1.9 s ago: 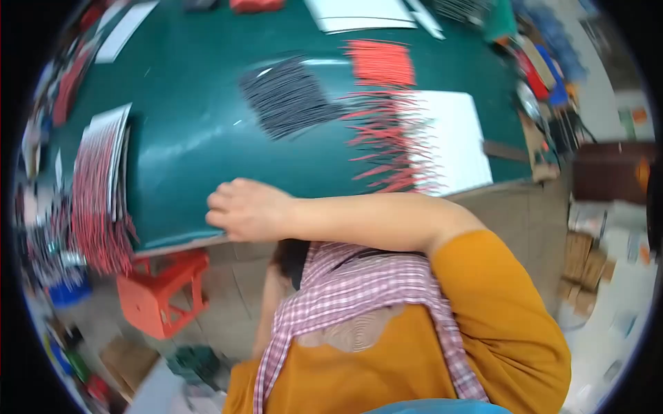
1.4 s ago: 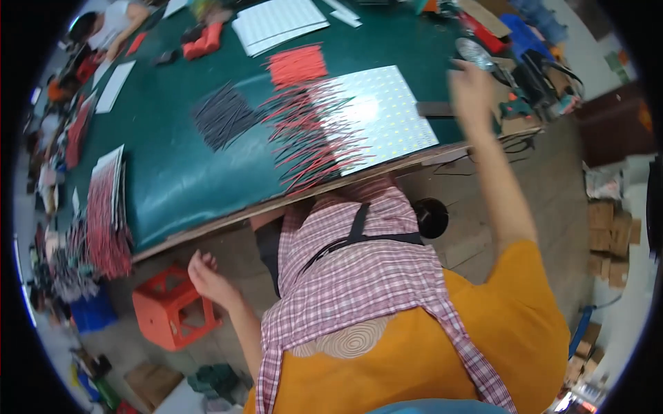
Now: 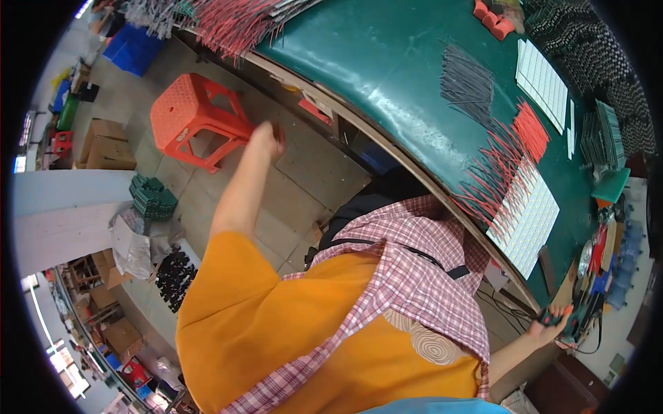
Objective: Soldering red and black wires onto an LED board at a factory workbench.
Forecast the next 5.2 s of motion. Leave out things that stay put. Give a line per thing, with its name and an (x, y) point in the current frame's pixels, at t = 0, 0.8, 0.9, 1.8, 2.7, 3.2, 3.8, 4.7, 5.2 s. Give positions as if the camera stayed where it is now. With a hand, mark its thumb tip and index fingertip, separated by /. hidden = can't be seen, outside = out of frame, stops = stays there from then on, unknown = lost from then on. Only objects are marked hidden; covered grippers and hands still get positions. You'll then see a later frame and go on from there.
green soldering gun with orange trigger: (565, 321) (578, 328) (571, 327) (546, 294) (554, 294) (553, 292) (551, 296) (552, 288) (543, 290)
small bunch of black wires: hidden hidden hidden hidden hidden hidden hidden (465, 61) (478, 70)
left hand: (272, 122)/(274, 122) (321, 92)/(332, 90) (415, 104)/(423, 108) (513, 249)/(502, 239) (547, 131)/(550, 129) (541, 122)/(540, 123) (532, 87)/(531, 85) (464, 56)/(466, 50) (479, 64)/(477, 58)
right hand: (568, 311)/(570, 304) (551, 325)/(551, 316) (544, 327)/(543, 318) (533, 312)/(529, 297) (542, 308)/(542, 288) (541, 306)/(542, 285) (537, 310)/(536, 293) (538, 305)/(537, 285) (527, 304)/(526, 286)

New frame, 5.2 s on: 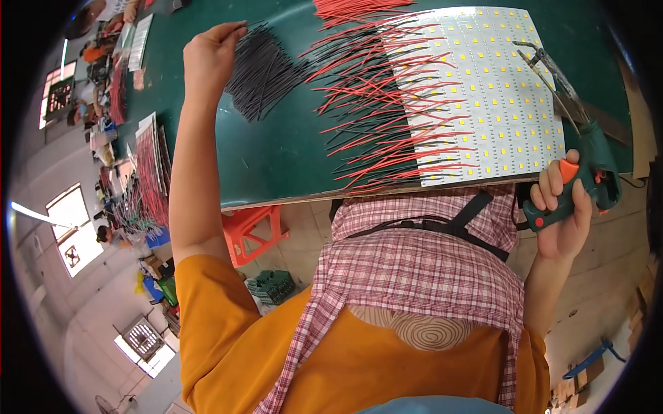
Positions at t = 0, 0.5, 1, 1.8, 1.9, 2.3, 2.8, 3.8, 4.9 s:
green soldering gun with orange trigger: (592, 143) (594, 143) (593, 198) (536, 259) (535, 258) (532, 257) (540, 253) (537, 246) (542, 238)
small bunch of black wires: (254, 28) (249, 2) (428, 101) hidden hidden hidden (467, 156) (468, 142) hidden
left hand: (243, 30)/(239, 25) outside (383, 109)/(416, 96) (448, 180)/(461, 163) (448, 179)/(460, 162) (449, 179)/(462, 162) (447, 166)/(460, 152) (444, 155)/(462, 143) unknown
right hand: (581, 183)/(566, 150) (582, 183)/(569, 150) (561, 246)/(567, 198) (500, 281)/(500, 276) (500, 280)/(499, 277) (500, 280)/(501, 274) (501, 272)/(500, 270) (502, 266)/(501, 263) (501, 264)/(502, 259)

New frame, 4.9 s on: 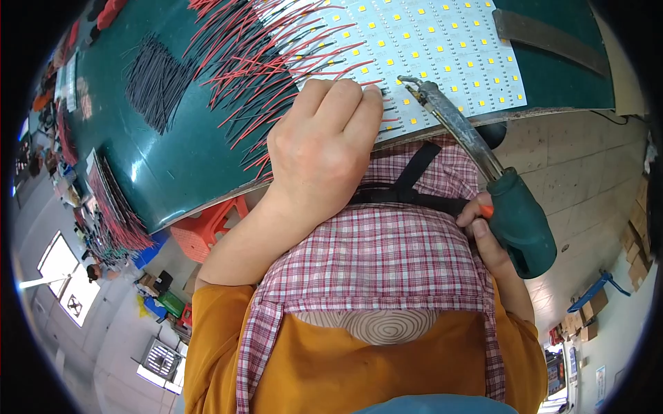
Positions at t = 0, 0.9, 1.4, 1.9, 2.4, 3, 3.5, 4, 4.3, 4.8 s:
green soldering gun with orange trigger: (509, 190) (490, 187) (511, 181) (516, 168) (494, 176) (501, 157) (489, 157) (502, 145) (493, 144) (488, 154)
right hand: (464, 224)/(463, 219) (460, 211)/(461, 199) (464, 219)/(466, 204) (472, 213)/(472, 196) (462, 213)/(464, 196) (460, 208)/(462, 180) (466, 196)/(462, 182) (460, 204)/(461, 149) (456, 199)/(454, 187) (457, 193)/(458, 192)

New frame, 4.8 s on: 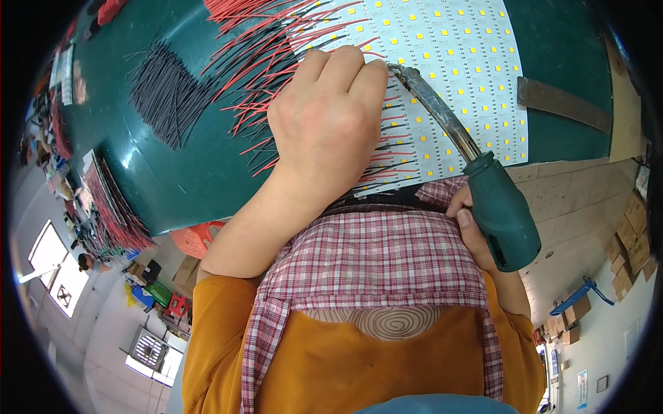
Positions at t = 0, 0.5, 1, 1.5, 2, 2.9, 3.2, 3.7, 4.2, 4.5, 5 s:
green soldering gun with orange trigger: (486, 175) (511, 166) (518, 150) (516, 150) (512, 147) (499, 152) (497, 188) (491, 189) (494, 167) (490, 165) (511, 160)
small bunch of black wires: hidden hidden hidden (160, 51) (156, 53) (359, 50) (380, 70) (387, 69) (374, 58) (379, 52) hidden
left hand: (366, 78)/(377, 70) (372, 94)/(376, 80) (158, 64)/(157, 42) (149, 66)/(147, 59) (139, 68)/(139, 61) (325, 62)/(339, 41) (355, 90)/(365, 71) (361, 79)/(375, 68) (353, 76)/(366, 59) stops
right hand: (456, 208)/(456, 205) (470, 208)/(468, 181) (478, 191)/(486, 160) (473, 195)/(480, 162) (473, 195)/(478, 159) (466, 200)/(467, 154) (458, 227)/(455, 203) (459, 218)/(456, 208) (456, 211)/(458, 178) (451, 205)/(449, 202) (458, 206)/(455, 198)

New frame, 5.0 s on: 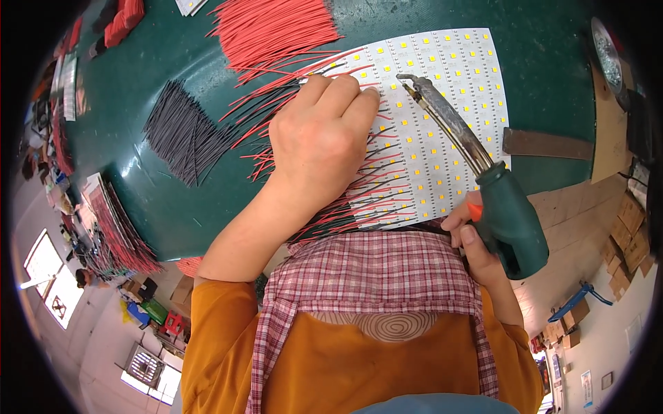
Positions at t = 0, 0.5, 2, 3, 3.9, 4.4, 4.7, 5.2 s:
green soldering gun with orange trigger: (497, 184) (475, 185) (494, 165) (496, 171) (526, 122) (505, 109) (516, 112) (517, 126)
left hand: (358, 114)/(368, 98) (352, 108)/(367, 99) (357, 102)/(370, 91) (353, 100)/(364, 82) (360, 133)/(361, 118) (239, 130)/(234, 107) (304, 145)/(296, 127) (237, 63)/(236, 35)
right hand: (450, 228)/(447, 221) (445, 232)/(441, 225) (456, 217)/(453, 199) (454, 222)/(453, 202) (490, 179)/(491, 145) (473, 163)/(475, 131) (482, 169)/(483, 132) (483, 179)/(487, 144)

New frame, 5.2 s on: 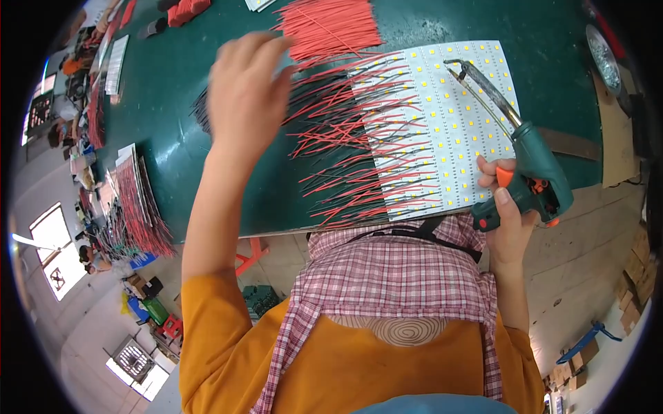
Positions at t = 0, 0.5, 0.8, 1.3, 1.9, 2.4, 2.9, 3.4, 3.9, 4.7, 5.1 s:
green soldering gun with orange trigger: (528, 143) (525, 155) (520, 151) (535, 148) (531, 219) (502, 250) (496, 254) (502, 247) (495, 244) (496, 234) (502, 235)
small bunch of red wires: hidden outside outside outside (404, 78) (430, 172) (432, 173) (428, 174) (432, 160) (428, 150) (427, 152)
left hand: (287, 70)/(290, 45) outside (327, 1)/outside outside (381, 88)/(396, 82) (415, 180)/(423, 169) (416, 180)/(425, 170) (413, 176)/(423, 165) (414, 172)/(425, 159) (410, 161)/(422, 150) (408, 165)/(421, 152)
right hand: (498, 193)/(502, 162) (493, 203)/(498, 172) (490, 202)/(494, 171) (502, 198)/(504, 166) (495, 250)/(499, 217) (470, 276)/(468, 266) (468, 275)/(464, 270) (470, 272)/(468, 264) (467, 265)/(467, 258) (465, 263)/(464, 254) (473, 264)/(471, 249)

